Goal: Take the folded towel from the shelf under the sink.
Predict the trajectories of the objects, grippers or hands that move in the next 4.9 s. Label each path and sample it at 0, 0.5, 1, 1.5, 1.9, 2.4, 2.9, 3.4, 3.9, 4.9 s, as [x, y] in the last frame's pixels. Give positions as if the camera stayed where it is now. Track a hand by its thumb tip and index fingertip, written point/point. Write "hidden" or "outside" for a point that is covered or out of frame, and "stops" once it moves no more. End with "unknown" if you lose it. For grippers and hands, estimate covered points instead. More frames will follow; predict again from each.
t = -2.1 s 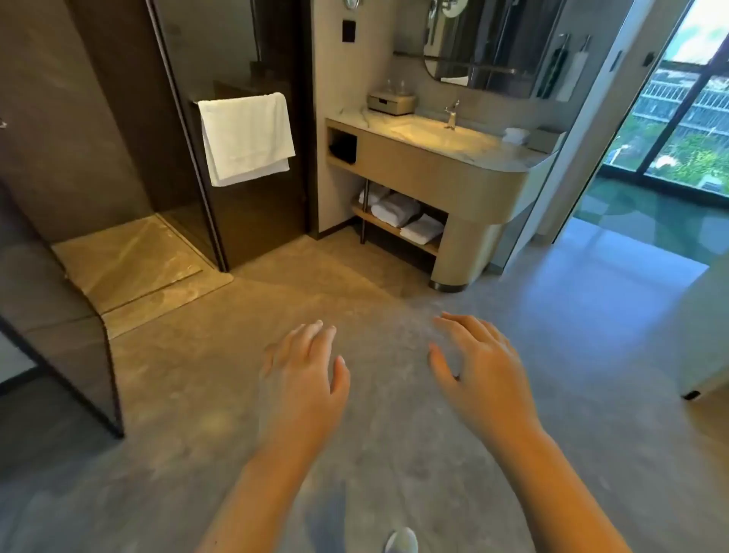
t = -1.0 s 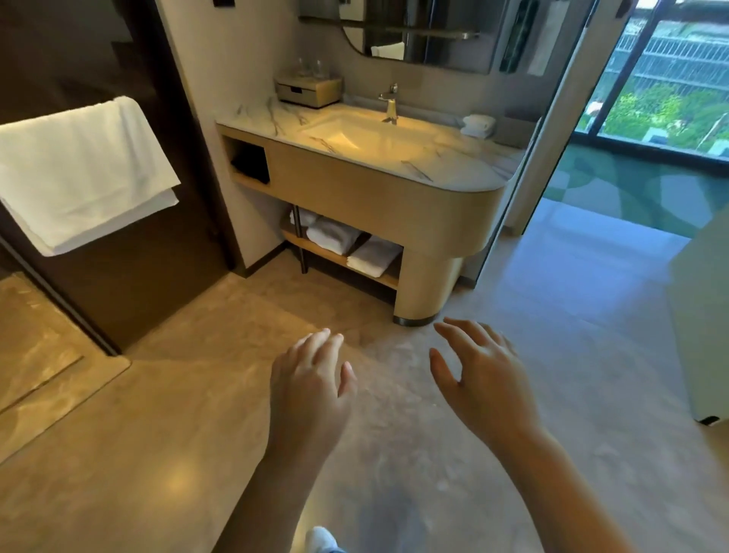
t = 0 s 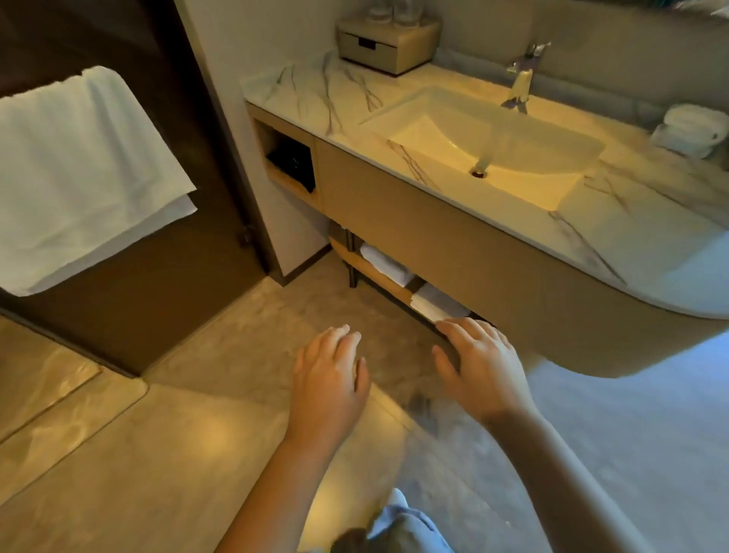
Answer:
white towel: [439, 304] [439, 304] [439, 304] [439, 304] [445, 296] [443, 300] [442, 300] [424, 307] [399, 304] [341, 292]
left hand: [361, 360]/[358, 334] [367, 315]/[367, 300] [386, 315]/[386, 306] [395, 318]/[395, 307] [392, 321]/[392, 312] [394, 323]/[395, 313] [391, 325]/[392, 317] [380, 324]/[380, 313] [354, 305]/[351, 296] [258, 329]/[249, 315]
right hand: [437, 346]/[438, 324] [398, 309]/[401, 298] [411, 322]/[418, 311] [424, 318]/[435, 307] [427, 316]/[436, 308] [428, 319]/[436, 314] [431, 319]/[437, 311] [416, 321]/[421, 312] [405, 307]/[412, 301] [352, 279]/[346, 265]

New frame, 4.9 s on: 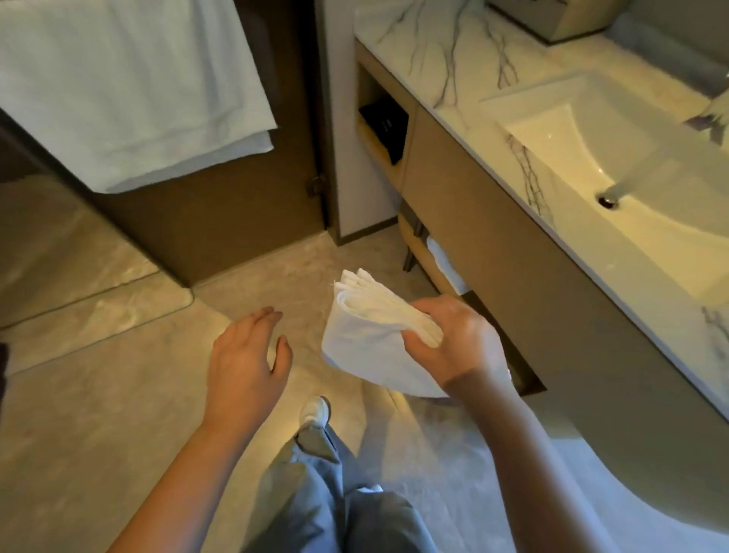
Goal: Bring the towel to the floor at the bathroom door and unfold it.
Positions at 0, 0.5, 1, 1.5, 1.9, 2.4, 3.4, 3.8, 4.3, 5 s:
white towel: [385, 340] [235, 482] outside hidden hidden outside outside outside outside [22, 354]
left hand: [281, 341]/[277, 316] [125, 527]/[123, 483] outside unknown
right hand: [404, 325]/[403, 302] [279, 441]/[273, 408] outside unknown

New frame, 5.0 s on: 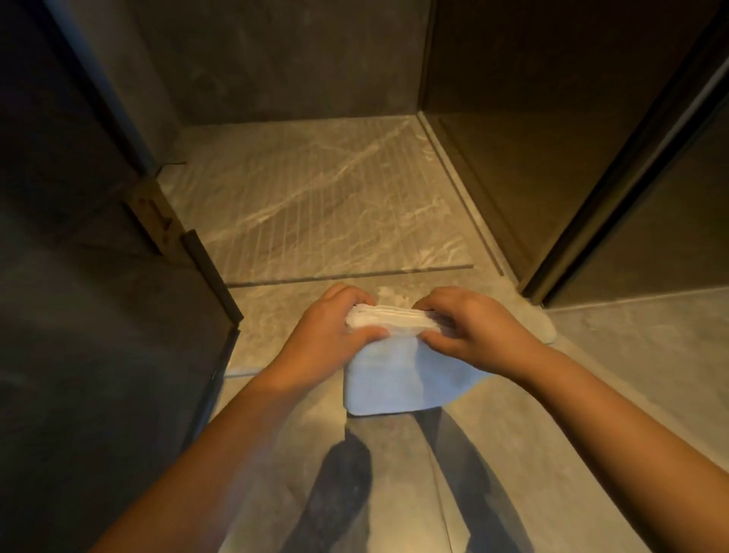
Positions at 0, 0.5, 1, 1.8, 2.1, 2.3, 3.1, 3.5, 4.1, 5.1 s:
white towel: [403, 363] [380, 414] [389, 460] [380, 459] [341, 464] [326, 470] [333, 482] [343, 486] [394, 474] [383, 466]
left hand: [384, 331]/[376, 305] [357, 478]/[352, 453] outside/[362, 543] [336, 471]/[325, 449] [303, 484]/[284, 455] [284, 498]/[263, 469] [313, 486]/[300, 447] [352, 462]/[358, 431] [413, 451]/[423, 445] [341, 532]/[339, 476]
right hand: [420, 330]/[410, 308] [388, 472]/[382, 441] [403, 551]/[400, 504] [416, 500]/[430, 441] [382, 507]/[395, 444] [366, 506]/[377, 447] [348, 471]/[351, 443] [367, 454]/[366, 440] [488, 461]/[479, 447] [416, 518]/[408, 456]

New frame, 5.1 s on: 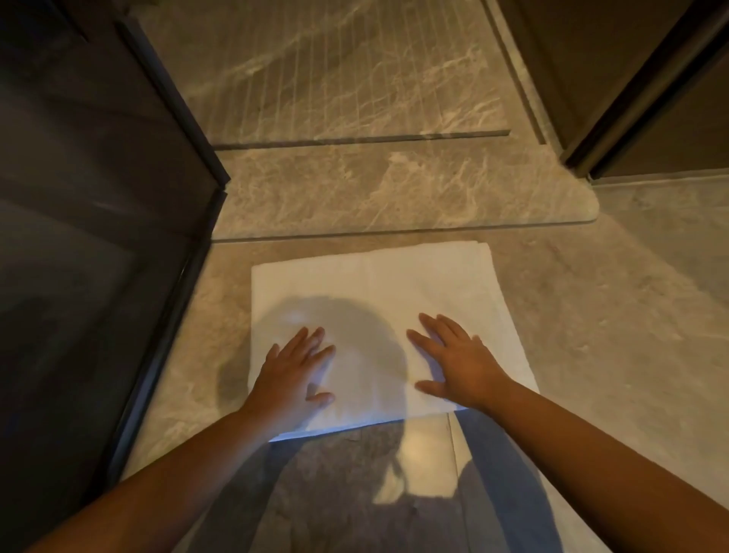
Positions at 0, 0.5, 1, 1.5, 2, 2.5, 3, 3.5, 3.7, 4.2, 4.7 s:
white towel: [382, 333] [405, 337] [408, 335] [406, 334] [408, 334] [403, 336] [406, 337] [413, 338] [446, 339] [519, 340] [529, 344]
left hand: [335, 388]/[335, 340] [339, 374]/[336, 338] [298, 380]/[274, 355] [292, 381]/[273, 349] [292, 380]/[275, 345] [322, 369]/[310, 324] [324, 363]/[314, 328] [333, 364]/[323, 329] [361, 364]/[356, 332] [435, 345]/[432, 322] [478, 309]/[483, 291]
right hand: [414, 381]/[409, 325] [434, 397]/[436, 336] [401, 392]/[399, 336] [343, 398]/[340, 344] [400, 382]/[404, 333] [497, 353]/[517, 325] [501, 336]/[524, 322] [515, 350]/[517, 320] [553, 350]/[556, 321] [633, 330]/[637, 303] [489, 328]/[549, 254]

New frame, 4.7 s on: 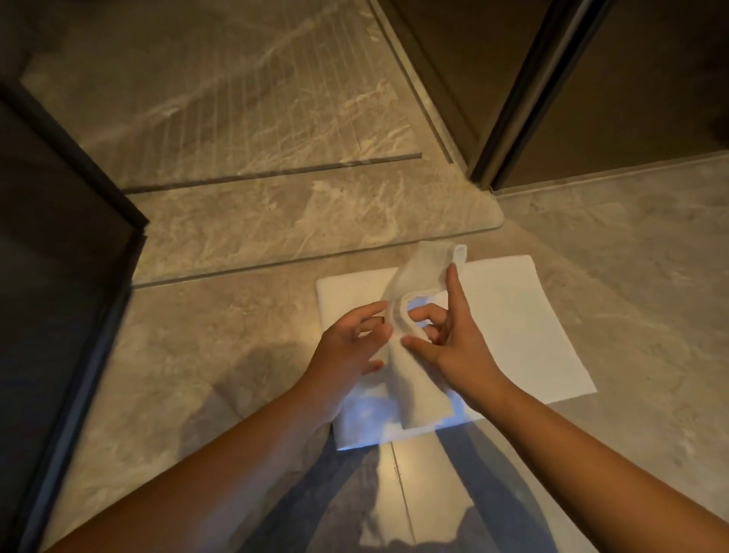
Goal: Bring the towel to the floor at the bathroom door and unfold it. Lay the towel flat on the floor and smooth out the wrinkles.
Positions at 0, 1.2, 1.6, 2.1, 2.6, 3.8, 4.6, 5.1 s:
white towel: [439, 348] [345, 364] [365, 357] [390, 358] [386, 360] [356, 418] stops
left hand: [389, 323]/[392, 305] [139, 390]/[147, 379] [203, 393]/[191, 361] [291, 402]/[280, 355] [270, 412]/[271, 358] [231, 495]/[224, 439] [272, 544]/[272, 476] [248, 481]/[246, 477]
right hand: [404, 338]/[446, 264] [325, 358]/[336, 307] [365, 373]/[369, 331] [417, 383]/[421, 329] [419, 387]/[424, 333] [389, 470]/[395, 395] [393, 521]/[379, 476] [394, 433]/[394, 426]

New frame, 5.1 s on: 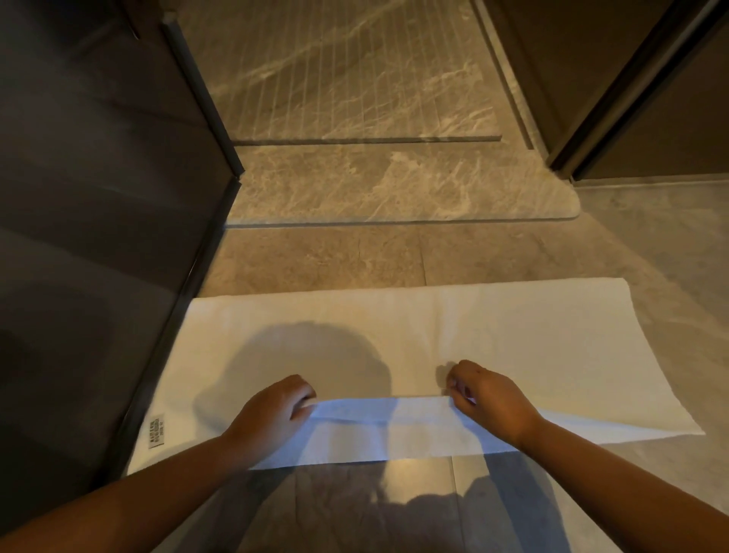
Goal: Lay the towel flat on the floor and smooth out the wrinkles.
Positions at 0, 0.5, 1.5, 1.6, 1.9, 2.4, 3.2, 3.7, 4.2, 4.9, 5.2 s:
white towel: [416, 371] [413, 374] [403, 348] [402, 339] [415, 324] [418, 336] [429, 389] [424, 388] [419, 382] [409, 337] [408, 333]
left hand: [316, 402]/[312, 399] [316, 345]/[313, 350] [279, 256]/[275, 263] [278, 238]/[275, 246] [273, 218]/[278, 220] [361, 335]/[360, 328] [370, 442]/[376, 413] [332, 337]/[331, 329] [283, 310]/[276, 288] [272, 226]/[275, 222] [306, 244]/[300, 229]
right hand: [450, 387]/[450, 381] [473, 378]/[476, 368] [470, 249]/[470, 254] [469, 236]/[470, 241] [449, 248]/[456, 216] [470, 351]/[476, 329] [490, 412]/[493, 382] [473, 362]/[479, 339] [450, 316]/[454, 303] [463, 257]/[467, 256] [460, 276]/[459, 262]

